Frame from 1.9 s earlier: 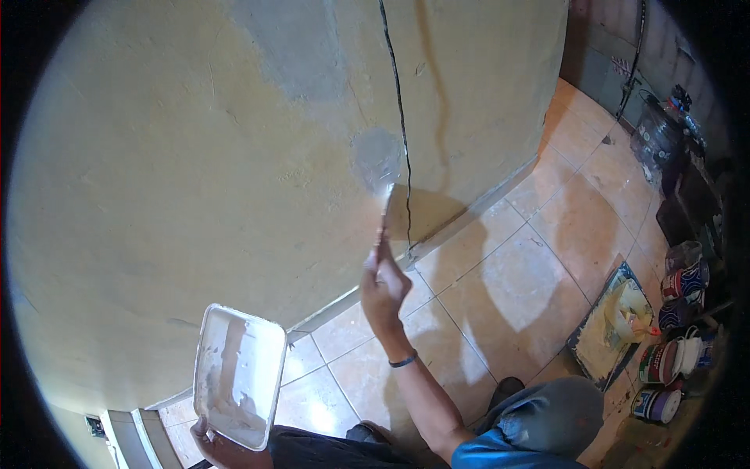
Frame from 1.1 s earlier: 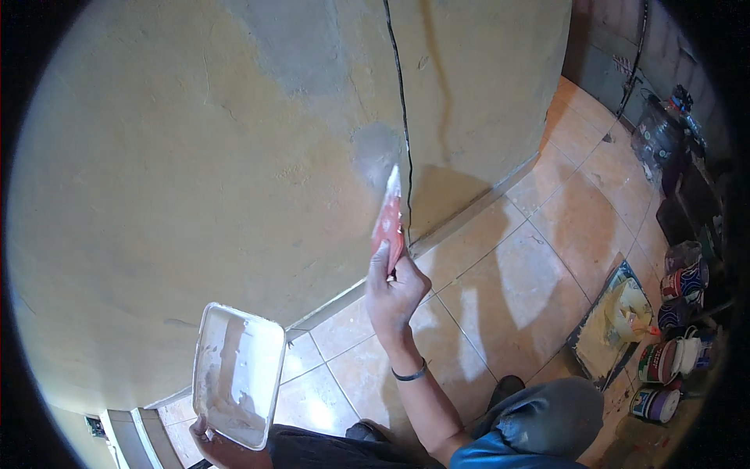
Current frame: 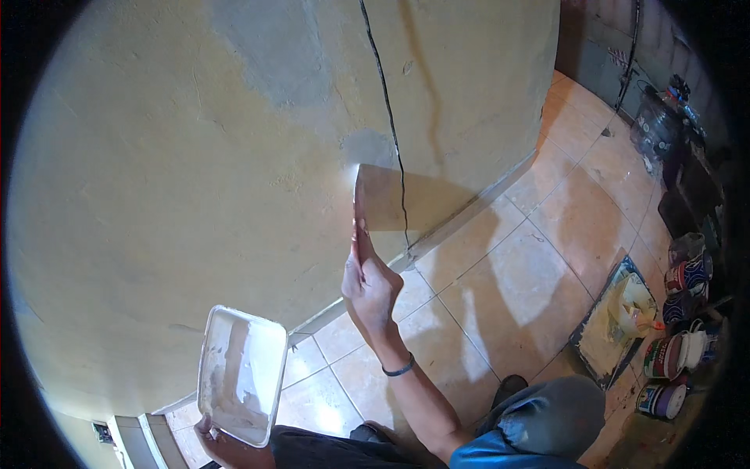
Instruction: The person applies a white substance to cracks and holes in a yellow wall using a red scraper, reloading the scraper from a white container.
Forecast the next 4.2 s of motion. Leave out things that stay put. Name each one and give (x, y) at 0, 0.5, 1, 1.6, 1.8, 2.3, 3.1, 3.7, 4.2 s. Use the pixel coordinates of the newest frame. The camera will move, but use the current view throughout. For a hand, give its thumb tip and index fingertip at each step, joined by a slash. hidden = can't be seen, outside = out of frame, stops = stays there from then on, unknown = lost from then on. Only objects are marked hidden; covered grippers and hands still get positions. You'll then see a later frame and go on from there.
red scraper: (359, 220) (365, 208) (369, 199) (375, 203) (388, 194) (378, 191) (348, 209) (367, 216) (375, 205)
right hand: (362, 251)/(366, 224) (364, 243)/(369, 220) (354, 235)/(364, 203) (368, 234)/(375, 210) (376, 214)/(383, 191) (366, 224)/(373, 194) (343, 248)/(343, 219) (367, 248)/(371, 225) (373, 229)/(376, 205)

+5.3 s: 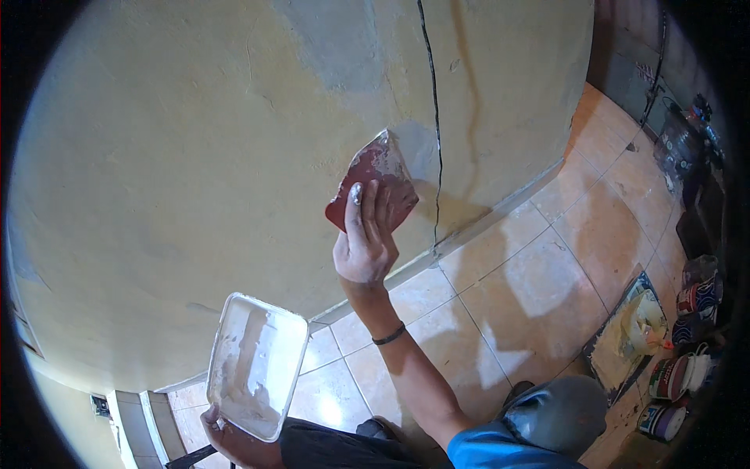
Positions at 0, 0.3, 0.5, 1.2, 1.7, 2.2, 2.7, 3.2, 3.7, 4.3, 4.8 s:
red scraper: (373, 190) (387, 202) (410, 181) (422, 201) (429, 217) (420, 192) (419, 207) (402, 202) (417, 186) (407, 188) (414, 175)
left hand: (207, 405)/(220, 377) (209, 401)/(227, 363) (207, 406)/(223, 375) (206, 403)/(223, 368) (208, 405)/(217, 367) (210, 405)/(220, 379) (205, 404)/(221, 380) (209, 406)/(224, 381) (231, 411)/(208, 394) (213, 408)/(219, 389) (217, 407)/(220, 388)
right hand: (352, 218)/(356, 182) (379, 232)/(380, 210) (414, 210)/(418, 187) (421, 229)/(426, 207) (424, 240)/(430, 223) (406, 212)/(419, 188) (407, 234)/(419, 210) (395, 230)/(400, 206) (403, 217)/(413, 192) (400, 223)/(411, 197) (403, 212)/(409, 187)

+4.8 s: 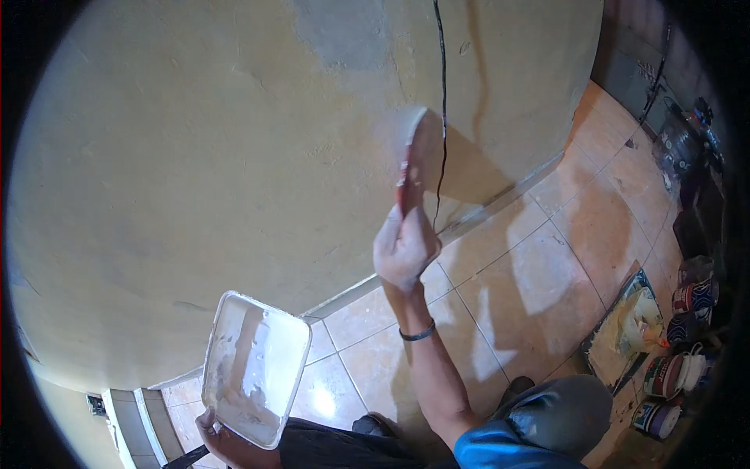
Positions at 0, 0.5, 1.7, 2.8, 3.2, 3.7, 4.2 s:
red scraper: (414, 164) (410, 174) (371, 223) (394, 205) (417, 232) (472, 222) (490, 209)
white rectangular container: (255, 369) (255, 368) (244, 367) (245, 366) (243, 366) (264, 357) (264, 348)
left hand: (210, 410)/(211, 389) (202, 410)/(215, 384) (242, 412)/(200, 397) (197, 409)/(204, 379) (210, 411)/(210, 385) (219, 404)/(236, 381) (238, 390)/(254, 367)
right hand: (401, 203)/(408, 177) (403, 211)/(406, 188) (379, 254)/(378, 229) (380, 241)/(388, 218) (457, 245)/(446, 223) (506, 237)/(498, 215) (514, 242)/(510, 221)

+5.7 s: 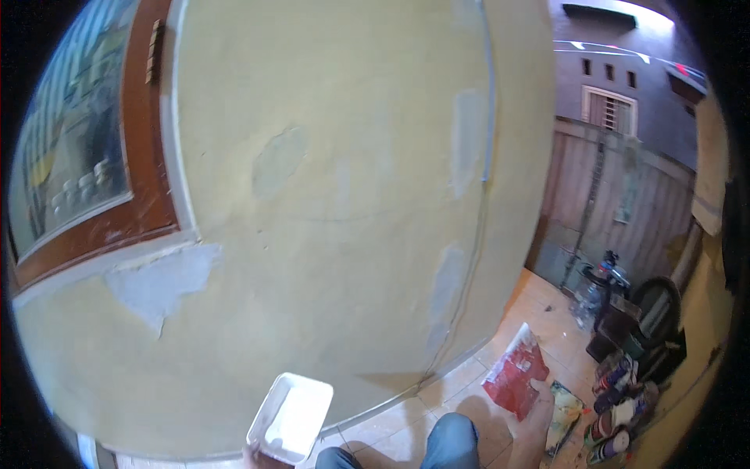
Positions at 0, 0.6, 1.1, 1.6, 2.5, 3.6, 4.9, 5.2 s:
red scraper: (517, 373) (489, 312) (479, 309) (481, 342) (434, 464) (458, 451) outside outside
white rectangular container: (291, 419) (325, 375) (324, 465) outside outside outside outside outside
left hand: (251, 440)/(265, 425) (276, 404)/(292, 381) outside/(293, 463) outside outside outside outside outside
right hand: (533, 384)/(527, 371) (507, 334)/(503, 317) (502, 329)/(502, 304) (528, 355)/(520, 314) outside/(438, 467) (478, 440)/(453, 432) outside/(436, 457) outside/(424, 466)

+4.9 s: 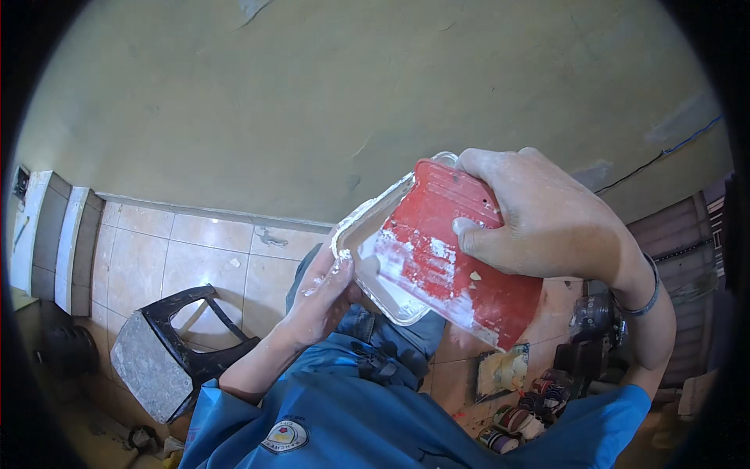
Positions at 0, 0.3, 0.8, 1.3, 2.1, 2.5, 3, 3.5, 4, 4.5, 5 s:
red scraper: (455, 252) (425, 255) (434, 259) (437, 269) (469, 262) (487, 233) (512, 219) (563, 180) (629, 81) (640, 36) (605, 17)
white rectangular container: (384, 246) (375, 239) (385, 243) (393, 246) (398, 243) (413, 202) (415, 201) (455, 147) (501, 106) (482, 118) (461, 137)
left hand: (345, 256)/(361, 223) (340, 264)/(349, 227) (352, 279)/(352, 232) (360, 284)/(360, 236) (349, 267)/(357, 235) (355, 214)/(374, 192) (352, 217)/(371, 190) (378, 146)/(412, 136) (431, 88)/(457, 90) (414, 105)/(442, 106) (372, 133)/(411, 125)
right hand: (476, 226)/(469, 191) (454, 229)/(442, 205) (462, 234)/(468, 217) (464, 249)/(466, 229) (488, 238)/(469, 223) (510, 209)/(501, 192) (532, 196)/(522, 182) (587, 159)/(580, 143) (664, 73)/(649, 57) (669, 51)/(671, 44) (585, 54)/(586, 12)

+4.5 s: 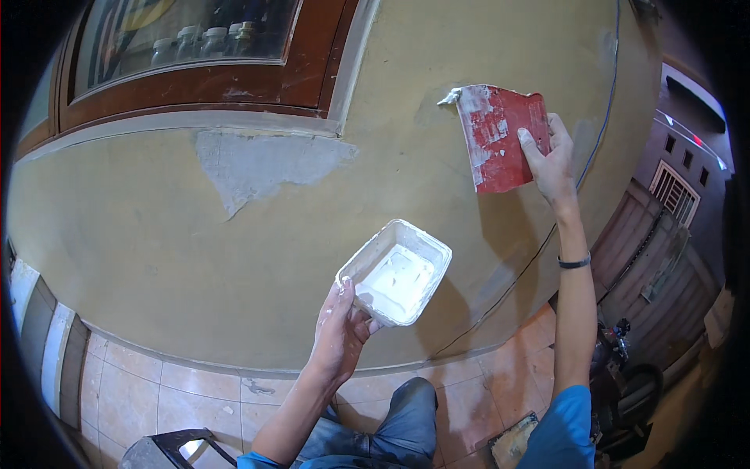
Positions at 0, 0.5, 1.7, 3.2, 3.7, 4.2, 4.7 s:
red scraper: (502, 136) (469, 144) (476, 137) (474, 114) (484, 105) (498, 101) (480, 111)
white rectangular container: (394, 272) (383, 289) (319, 336) (346, 327) stops
left hand: (348, 280)/(369, 269) (327, 303)/(351, 288) (260, 362)/(284, 345) (289, 349)/(310, 338) (287, 351)/(309, 338) (286, 353)/(311, 340) (283, 355)/(307, 341)
right hand: (527, 130)/(528, 120) (461, 184)/(452, 151) (481, 178)/(469, 143) (496, 151)/(475, 136) (509, 137)/(488, 116) (530, 127)/(509, 107) (505, 142)/(486, 123)

